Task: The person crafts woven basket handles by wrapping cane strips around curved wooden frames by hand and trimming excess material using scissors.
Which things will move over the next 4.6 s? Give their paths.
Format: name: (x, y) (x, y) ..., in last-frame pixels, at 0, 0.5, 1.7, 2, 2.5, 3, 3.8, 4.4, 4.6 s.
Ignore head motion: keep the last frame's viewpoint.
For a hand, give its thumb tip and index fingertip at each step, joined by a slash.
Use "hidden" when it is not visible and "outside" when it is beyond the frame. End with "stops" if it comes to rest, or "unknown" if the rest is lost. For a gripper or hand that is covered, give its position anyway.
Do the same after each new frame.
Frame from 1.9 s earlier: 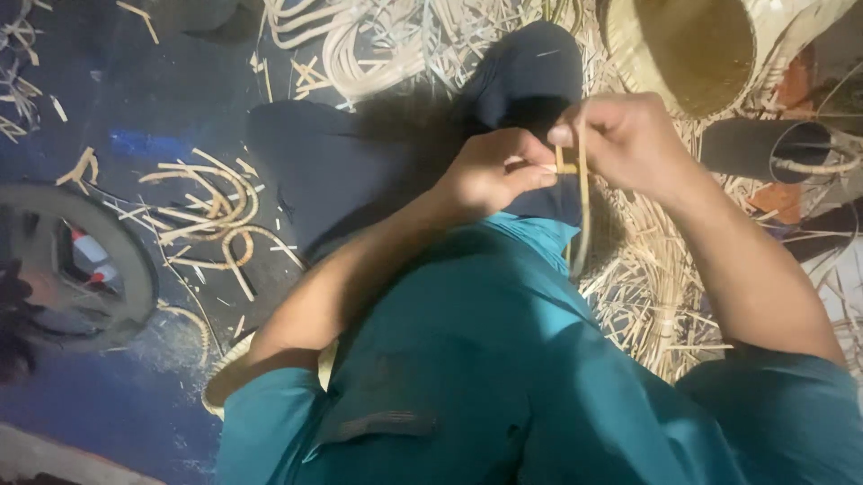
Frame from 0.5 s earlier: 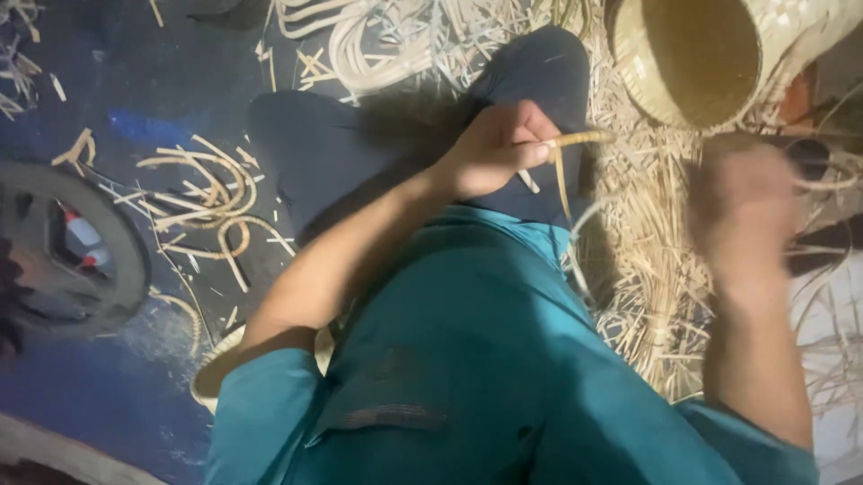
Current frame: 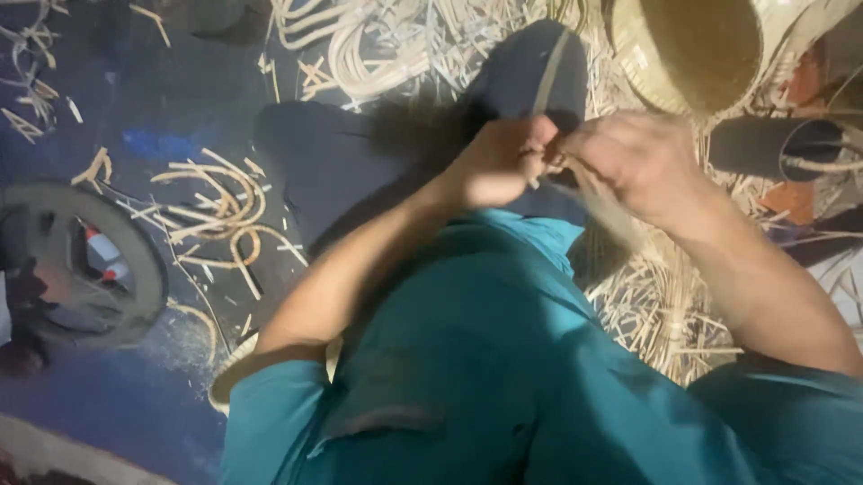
U-shaped wooden handle frame: (553, 162) (578, 160) (561, 137) (557, 130) (559, 147) (537, 118) (578, 195) (617, 174) (577, 139)
long thin cane strip: (593, 195) (572, 120) (574, 150) (569, 153) (535, 97) (599, 168) (572, 246) (606, 293) (567, 258)
left hand: (548, 158)/(557, 157) (549, 166)/(558, 152) (528, 155)/(528, 149) (524, 154)/(521, 151) (529, 169)/(527, 162) (507, 155)/(507, 148) (556, 236)/(564, 226) (565, 176)/(587, 163) (543, 150)/(546, 139)
right hand: (564, 161)/(571, 154) (552, 141)/(552, 146) (783, 140)/(784, 128) (711, 190)/(759, 135) (598, 107)/(561, 107) (643, 142)/(637, 176) (574, 257)/(572, 260) (584, 206)/(579, 216) (567, 173)/(553, 177)

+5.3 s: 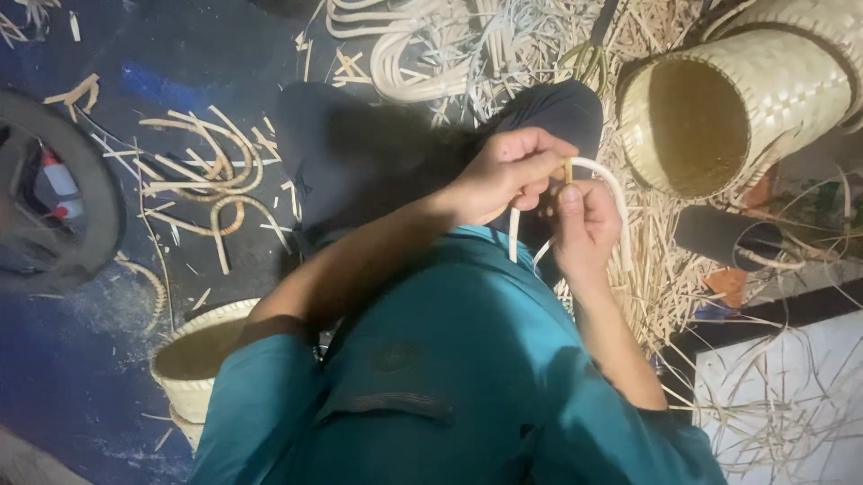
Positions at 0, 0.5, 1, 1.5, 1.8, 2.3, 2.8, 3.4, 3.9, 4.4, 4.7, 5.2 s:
U-shaped wooden handle frame: (583, 162) (570, 167) (561, 167) (564, 158) (560, 162) (547, 152) (548, 149) (541, 148) (545, 154) (550, 141) (563, 76) (581, 114)
long thin cane strip: (568, 175) (557, 180) (569, 171) (543, 181) (546, 182) (560, 145) (536, 181) (552, 161) (548, 250) (569, 125) (615, 191) (577, 212)
left hand: (555, 152)/(568, 156) (547, 164)/(558, 162) (552, 168)/(554, 163) (535, 162)/(544, 154) (530, 160)/(543, 155) (538, 156)/(542, 154) (520, 154)/(528, 145) (523, 148)/(525, 148) (525, 151)/(529, 151) (535, 143)/(536, 145) (531, 79)/(542, 61) (552, 118)/(563, 101)
right hand: (569, 191)/(560, 196) (558, 193)/(548, 202) (589, 171)/(586, 169) (538, 211)/(531, 203) (547, 208)/(539, 212) (573, 158)/(579, 150) (543, 210)/(534, 214) (558, 185)/(577, 176) (537, 174)/(538, 168) (629, 124)/(620, 112) (633, 199)/(661, 164) (576, 148)/(556, 145)

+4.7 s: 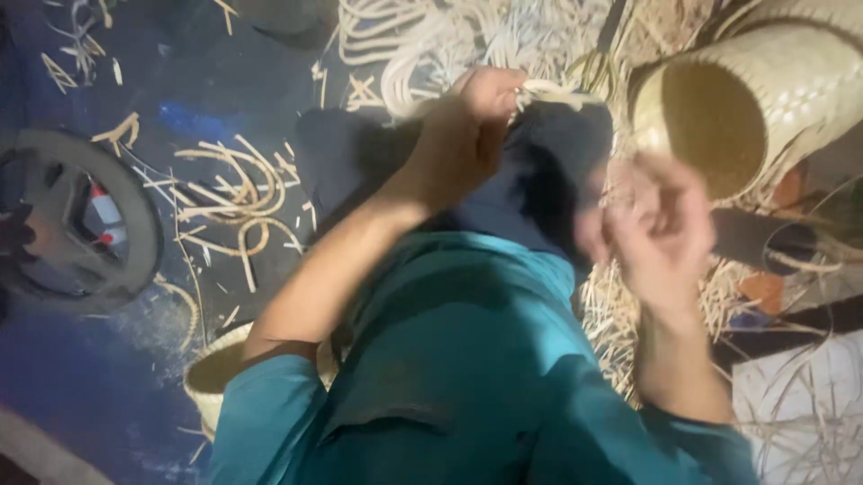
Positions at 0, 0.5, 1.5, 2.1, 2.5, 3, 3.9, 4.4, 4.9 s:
U-shaped wooden handle frame: (537, 89) (559, 124) (539, 153) (534, 153) (527, 157) (524, 158) (527, 160) (517, 156) (511, 142)
long thin cane strip: (600, 195) (564, 218) (558, 134) (531, 179) (544, 143) (544, 251) (555, 226) (514, 184) (522, 166)
left hand: (506, 94)/(515, 77) (531, 129)/(542, 112) (525, 147)/(525, 153) (513, 151)/(527, 150) (511, 151)/(515, 155) (510, 151)/(525, 150) (504, 153)/(511, 159) (498, 150)/(508, 151) (493, 138)/(505, 142)
right hand: (619, 203)/(643, 167) (558, 156)/(539, 154) (562, 145)/(574, 137) (531, 214)/(520, 222) (556, 140)/(563, 138) (521, 177)/(516, 183) (527, 159)/(529, 165) (518, 217)/(526, 212) (531, 195)/(515, 178)

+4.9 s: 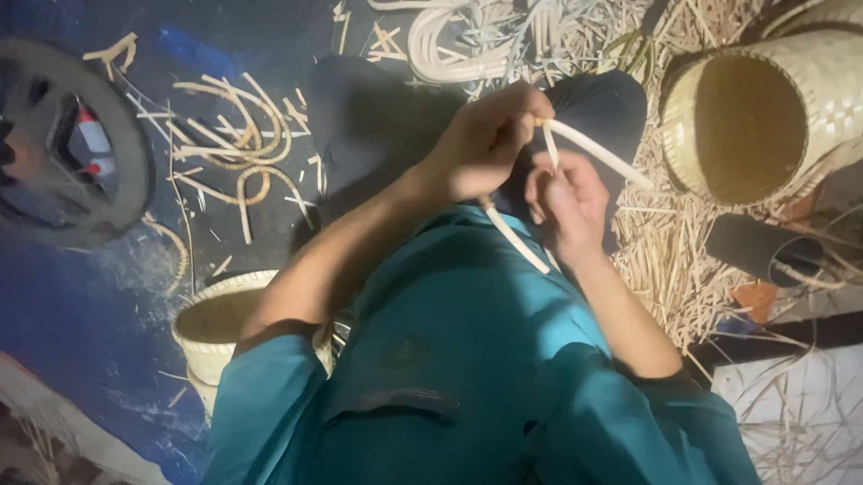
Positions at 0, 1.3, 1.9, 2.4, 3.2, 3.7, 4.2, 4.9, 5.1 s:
U-shaped wooden handle frame: (550, 125) (559, 120) (563, 130) (565, 128) (584, 160) (646, 155) (597, 155) (578, 146) (569, 138)
long thin cane strip: (552, 151) (549, 151) (554, 148) (580, 139) (587, 132) (600, 181) (604, 166) (570, 157) (561, 154)
left hand: (531, 119)/(543, 124) (541, 114)/(551, 110) (541, 122)/(555, 129) (552, 124)/(564, 127) (561, 152)/(561, 151) (607, 172)/(635, 160) (575, 157)/(590, 145) (555, 140)/(563, 134) (549, 138)/(564, 134)
right hand: (557, 184)/(542, 163) (559, 179)/(543, 174) (553, 153)/(542, 163) (599, 160)/(595, 160) (615, 116)/(625, 117) (614, 204)/(600, 182) (615, 176)/(603, 170) (576, 169)/(563, 175) (555, 170)/(551, 182)

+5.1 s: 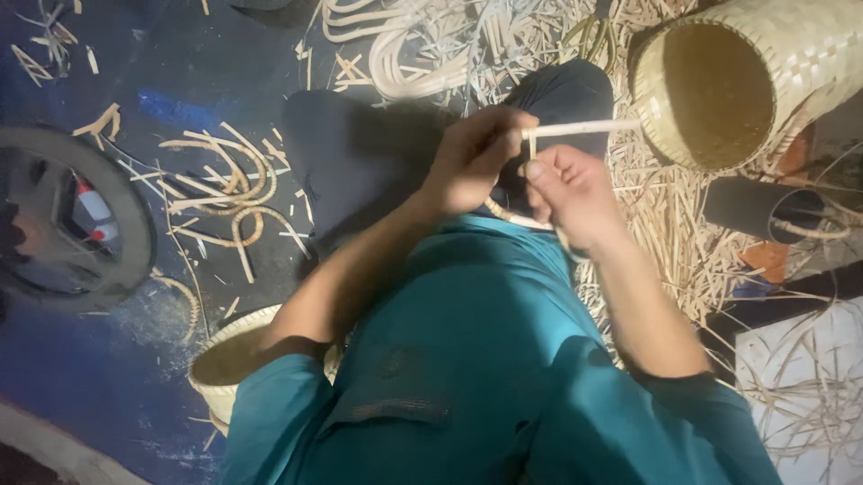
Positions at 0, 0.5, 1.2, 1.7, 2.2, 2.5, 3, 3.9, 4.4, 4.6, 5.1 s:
U-shaped wooden handle frame: (534, 132) (525, 211) (555, 148) outside outside (365, 106) outside (525, 178) (527, 187) stops
long thin cane strip: (533, 148) (556, 153) (567, 243) (540, 83) (424, 43) (689, 226) (549, 110) (572, 95) (541, 109) (526, 122) (578, 111)
left hand: (515, 135)/(529, 129) (534, 153)/(539, 143) (541, 167)/(558, 147) (393, 10)/outside outside (346, 25)/(344, 25) (265, 13)/outside (515, 178)/(522, 179) (520, 188)/(517, 193) stops
right hand: (529, 165)/(528, 177) (576, 167)/(584, 158) (555, 160)/(553, 159) (651, 179)/(655, 178) (702, 179)/(713, 182) (715, 200)/(709, 202) (820, 230)/(828, 225) (559, 132)/(563, 138) (539, 157)/(544, 160) (533, 167)/(538, 167) (568, 138)/(572, 144)

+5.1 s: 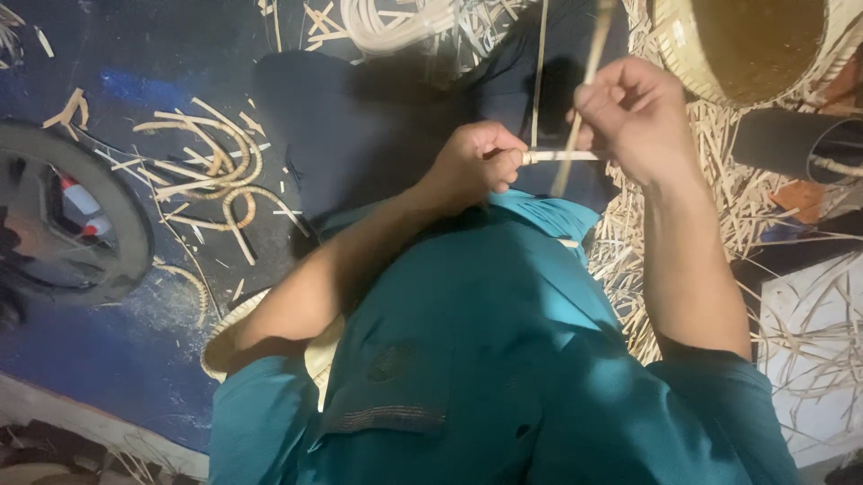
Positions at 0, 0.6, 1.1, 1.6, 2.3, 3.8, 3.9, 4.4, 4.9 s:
long thin cane strip: (593, 57) (580, 122) (584, 124) (579, 130) (578, 138) (578, 141) (568, 145) (593, 142) (563, 142)
left hand: (521, 156)/(523, 159) (521, 158)/(526, 159) (516, 157)/(521, 160) (517, 160)/(521, 161) (519, 161)/(522, 162) (524, 163)/(524, 167) (522, 162)/(524, 165) (526, 162)/(532, 173) (512, 167)/(513, 181)
right hand: (582, 91)/(587, 99) (617, 71)/(627, 86) (622, 78)/(631, 93) (617, 87)/(623, 104) (623, 99)/(632, 109) (564, 151)/(567, 148) (587, 128)/(589, 135) (546, 200)/(544, 188) (483, 228)/(476, 230)

